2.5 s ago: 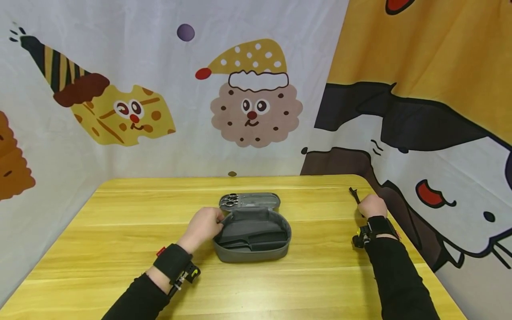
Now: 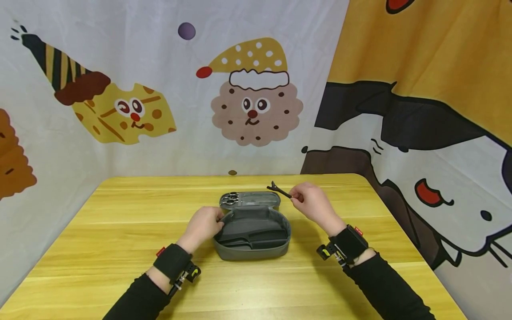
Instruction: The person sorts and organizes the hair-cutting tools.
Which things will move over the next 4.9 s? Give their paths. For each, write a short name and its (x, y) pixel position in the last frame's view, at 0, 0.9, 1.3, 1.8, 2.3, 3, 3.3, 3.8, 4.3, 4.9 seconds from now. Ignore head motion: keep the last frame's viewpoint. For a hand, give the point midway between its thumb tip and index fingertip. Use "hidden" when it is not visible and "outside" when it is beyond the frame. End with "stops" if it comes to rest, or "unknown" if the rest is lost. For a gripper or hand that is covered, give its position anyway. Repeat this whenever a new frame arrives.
black hair clip: (281, 191) (264, 202) (257, 207) (257, 214) (257, 217) (255, 219) (254, 219) (251, 219) (250, 220) (249, 223)
left hand: (224, 224) (236, 208) (250, 208) (254, 215) (253, 218) (248, 220) (246, 219) (244, 218) stops
right hand: (293, 200) (277, 210) (269, 214) (264, 218) (263, 219) (277, 207) (284, 210) (285, 217) stops

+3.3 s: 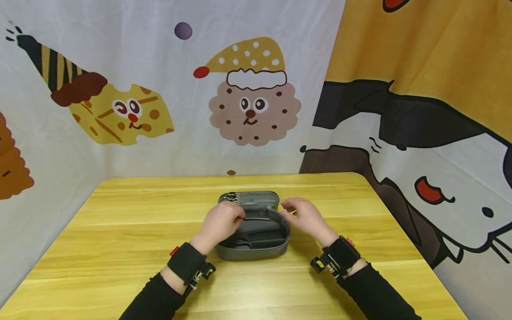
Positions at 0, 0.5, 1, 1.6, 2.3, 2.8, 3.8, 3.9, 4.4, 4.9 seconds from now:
left hand: (245, 219) (243, 218) (242, 221) (241, 222) (241, 214) (227, 201) (219, 203) (220, 203) (221, 201) (220, 199)
right hand: (282, 210) (284, 217) (283, 219) (283, 220) (283, 219) (284, 208) (280, 202) stops

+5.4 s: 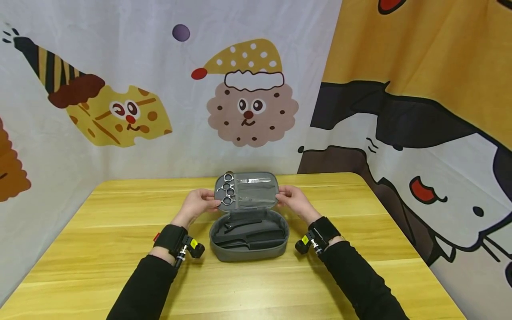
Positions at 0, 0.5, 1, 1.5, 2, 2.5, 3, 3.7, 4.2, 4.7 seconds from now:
left hand: (220, 200) (219, 203) (218, 204) (219, 205) (219, 204) (217, 207) (218, 213) (216, 216) (217, 218) (223, 215)
right hand: (276, 194) (278, 193) (279, 195) (280, 199) (280, 199) (281, 205) (282, 212) (282, 216) (282, 217) (279, 206)

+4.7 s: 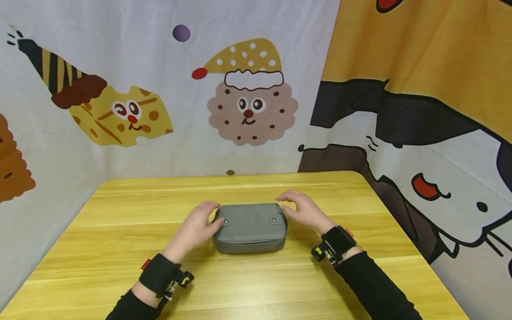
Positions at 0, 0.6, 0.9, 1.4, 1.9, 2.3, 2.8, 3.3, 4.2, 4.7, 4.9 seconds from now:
left hand: (224, 214) (228, 230) (228, 228) (226, 220) (225, 211) stops
right hand: (280, 204) (274, 208) (274, 209) (275, 211) (276, 217) (275, 221) (275, 220) (277, 211) (272, 218) (276, 218) (277, 216)

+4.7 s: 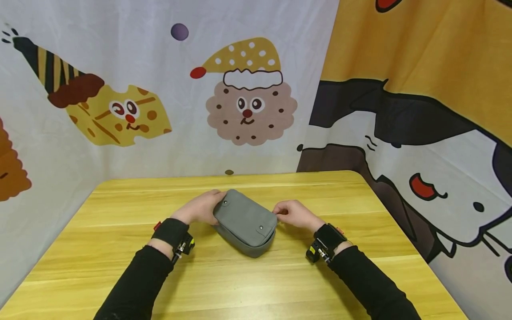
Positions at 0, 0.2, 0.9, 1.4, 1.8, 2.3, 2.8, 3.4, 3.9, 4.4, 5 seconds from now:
left hand: (224, 208) (224, 207) (224, 207) (234, 216) (242, 222) (244, 221) stops
right hand: (275, 218) (276, 216) (277, 214) (277, 214) (277, 214) (278, 214) (280, 215) (285, 213) (287, 216) (287, 223) (285, 226)

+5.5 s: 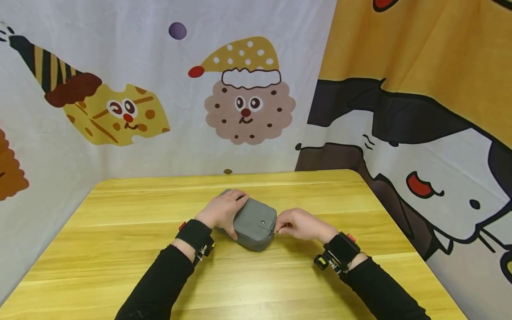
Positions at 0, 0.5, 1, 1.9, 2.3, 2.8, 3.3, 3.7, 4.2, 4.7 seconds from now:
gray zippered tool case: (246, 220) (246, 221) (245, 217) (242, 213) (242, 211) stops
left hand: (245, 218) (245, 218) (245, 215) (244, 211) (244, 211) (244, 211) (244, 211) (244, 211) (238, 208) (234, 208)
right hand: (279, 235) (277, 240) (279, 232) (282, 219) (283, 213) (283, 208) (280, 205) stops

